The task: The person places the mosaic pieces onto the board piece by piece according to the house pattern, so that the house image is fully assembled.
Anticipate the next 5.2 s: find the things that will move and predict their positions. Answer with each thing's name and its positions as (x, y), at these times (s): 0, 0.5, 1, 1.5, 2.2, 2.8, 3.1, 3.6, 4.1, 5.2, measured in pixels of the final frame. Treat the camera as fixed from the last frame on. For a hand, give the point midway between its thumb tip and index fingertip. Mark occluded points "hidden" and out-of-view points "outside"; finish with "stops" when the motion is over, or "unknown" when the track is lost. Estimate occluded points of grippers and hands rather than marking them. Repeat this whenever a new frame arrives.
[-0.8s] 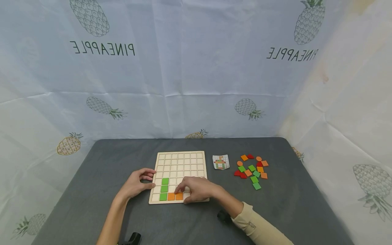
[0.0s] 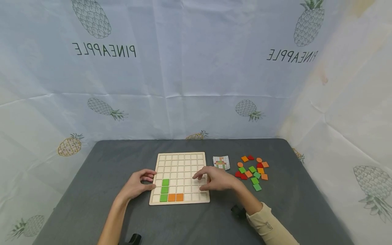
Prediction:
green square tile: (242, 170) (242, 170) (242, 170) (242, 170) (241, 171) (230, 167) (219, 168) (198, 175) (189, 181) (187, 181)
right hand: (197, 187) (222, 172) (241, 171) (244, 173) (242, 174) (231, 171) (219, 172) (197, 179) (187, 184) (198, 180)

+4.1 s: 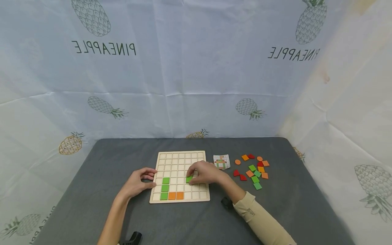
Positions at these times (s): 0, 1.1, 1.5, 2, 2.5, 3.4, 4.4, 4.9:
green square tile: (252, 168) (252, 168) (252, 168) (252, 168) (252, 167) (251, 166) (215, 171) (193, 182)
right hand: (187, 183) (198, 179) (220, 171) (240, 167) (251, 169) (250, 170) (214, 175) (192, 187)

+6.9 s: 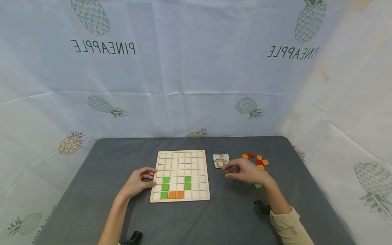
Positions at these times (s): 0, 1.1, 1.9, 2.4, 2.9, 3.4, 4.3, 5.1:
mint green square tile: (257, 173) (257, 173) (257, 173) (257, 173) (256, 172) (253, 168) (214, 176) (188, 195)
right hand: (226, 177) (262, 168) (264, 172) (259, 174) (258, 175) (254, 171) (214, 180) (188, 200)

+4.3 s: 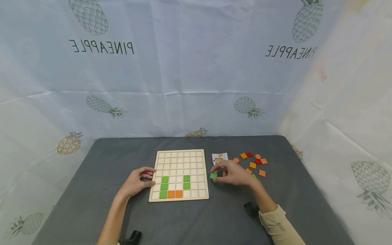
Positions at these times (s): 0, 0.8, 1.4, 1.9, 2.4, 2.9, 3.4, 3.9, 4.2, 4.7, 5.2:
mint green square tile: (213, 176) (187, 194) stops
yellow-orange square tile: (252, 165) (252, 165) (252, 165) (252, 165) (252, 165) (252, 165) (253, 165) (250, 163) (237, 161) (215, 159) (195, 162)
right hand: (212, 179) (187, 199) (186, 199) (204, 181) (230, 169) (248, 166) (252, 167) (249, 165) (238, 164) (213, 162) (193, 164)

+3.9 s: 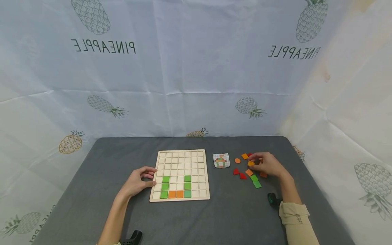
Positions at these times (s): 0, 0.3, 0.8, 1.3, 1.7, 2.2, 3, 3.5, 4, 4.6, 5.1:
yellow-orange square tile: (251, 163) (239, 161) (217, 159) (196, 162) (182, 166) (168, 171) stops
right hand: (250, 165) (239, 164) (214, 162) (194, 165) (180, 168) (166, 175) (167, 175) (177, 170) (197, 163) (232, 157) (243, 158)

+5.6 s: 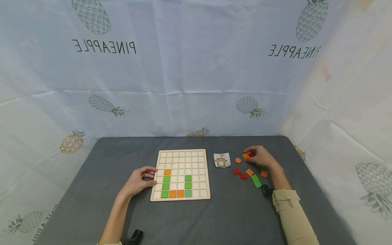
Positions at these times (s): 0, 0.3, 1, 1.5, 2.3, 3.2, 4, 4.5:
yellow-orange square tile: (246, 156) (245, 155) (241, 154) (223, 152) (186, 164) (174, 172) stops
right hand: (245, 158) (246, 158) (242, 156) (223, 155) (184, 167) (173, 175) (186, 169) (206, 160)

